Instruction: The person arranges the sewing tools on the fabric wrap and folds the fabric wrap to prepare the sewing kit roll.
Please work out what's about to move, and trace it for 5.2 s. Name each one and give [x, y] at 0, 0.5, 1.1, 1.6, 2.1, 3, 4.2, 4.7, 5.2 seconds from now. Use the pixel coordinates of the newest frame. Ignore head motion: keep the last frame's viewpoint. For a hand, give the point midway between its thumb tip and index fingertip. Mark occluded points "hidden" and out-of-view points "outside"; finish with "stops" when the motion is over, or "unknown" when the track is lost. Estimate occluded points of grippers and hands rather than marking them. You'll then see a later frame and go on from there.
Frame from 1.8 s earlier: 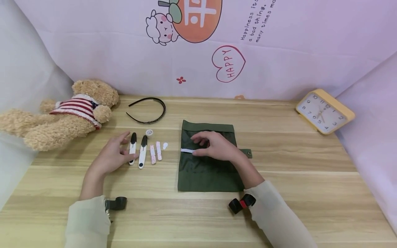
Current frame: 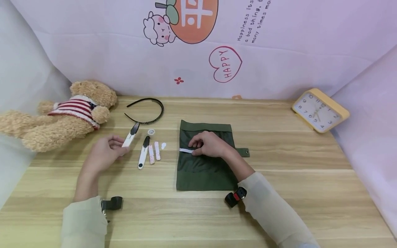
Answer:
white thread snips with black cap: [131, 136] [127, 129] [149, 130] [170, 130] [180, 129] [184, 131] [185, 151] [185, 155] [185, 156]
left hand: [131, 146] [131, 131] [153, 123] [174, 122] [182, 119] [188, 121] [190, 141] stops

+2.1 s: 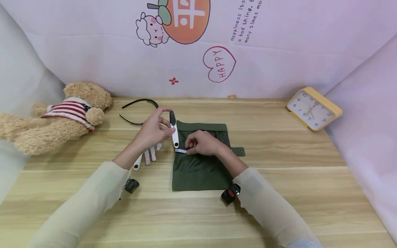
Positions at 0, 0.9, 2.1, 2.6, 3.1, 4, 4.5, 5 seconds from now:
white thread snips with black cap: [174, 130] [179, 131] [180, 151] [181, 155] stops
left hand: [177, 119] [183, 121] [185, 141] [185, 144] [185, 144] [171, 129] [158, 126] [155, 132]
right hand: [190, 151] [190, 151] [190, 151] [190, 151] [190, 151] [197, 147] [200, 148] [202, 149]

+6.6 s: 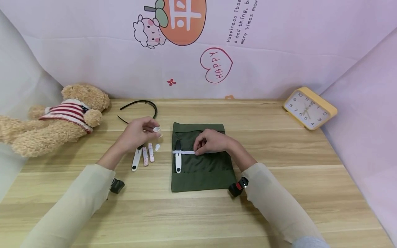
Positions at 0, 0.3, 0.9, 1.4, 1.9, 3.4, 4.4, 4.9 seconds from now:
small beige thread spool: [157, 131] [163, 132] [178, 136] [186, 140] [188, 141] [190, 152] stops
left hand: [163, 131] [170, 132] [184, 135] [191, 138] [193, 140] [194, 148] [179, 137] [154, 129]
right hand: [199, 153] [200, 153] [200, 151] [199, 150] [199, 148] [198, 148] [200, 148] [206, 148]

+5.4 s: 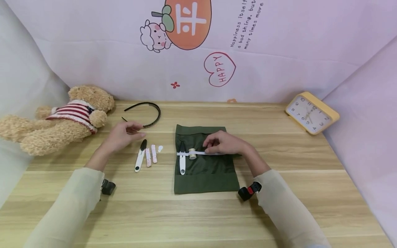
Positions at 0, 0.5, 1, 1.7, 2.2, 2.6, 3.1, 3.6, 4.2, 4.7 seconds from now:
white thread snips with black cap: [141, 155] [141, 155] [141, 155] [144, 155] [143, 154] [149, 142] [162, 137] [179, 138] [193, 136] [202, 136]
left hand: [147, 132] [145, 133] [147, 134] [151, 142] [153, 140] [154, 127] [165, 122] [181, 123] [195, 121] [202, 122]

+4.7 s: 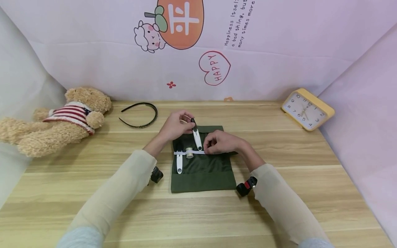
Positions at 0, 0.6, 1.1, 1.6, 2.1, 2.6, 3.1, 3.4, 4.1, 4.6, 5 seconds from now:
white thread snips with black cap: [196, 134] [199, 143] [200, 151] [199, 156] stops
left hand: [198, 121] [202, 129] [202, 138] [202, 142] [201, 141] [186, 135] [159, 137] [153, 141] [152, 145] [151, 151] [149, 147]
right hand: [209, 151] [209, 152] [209, 152] [208, 150] [207, 150] [212, 149] [218, 148] [219, 148] [218, 149] [220, 150] [221, 152]

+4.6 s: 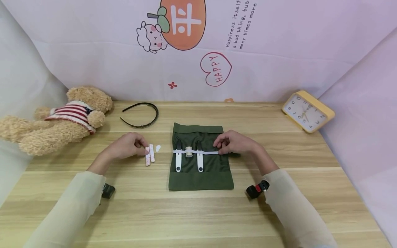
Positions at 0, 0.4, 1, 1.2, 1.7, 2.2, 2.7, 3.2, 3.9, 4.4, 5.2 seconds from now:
pale pink flat stick: [148, 156] [145, 153] [145, 145] [148, 141] [167, 138] [188, 139] [197, 139] [206, 142] [207, 144] [209, 152] [209, 153]
left hand: [152, 151] [150, 147] [149, 139] [152, 134] [170, 131] [193, 132] [200, 133] [206, 137] [210, 139] [212, 145] [209, 142]

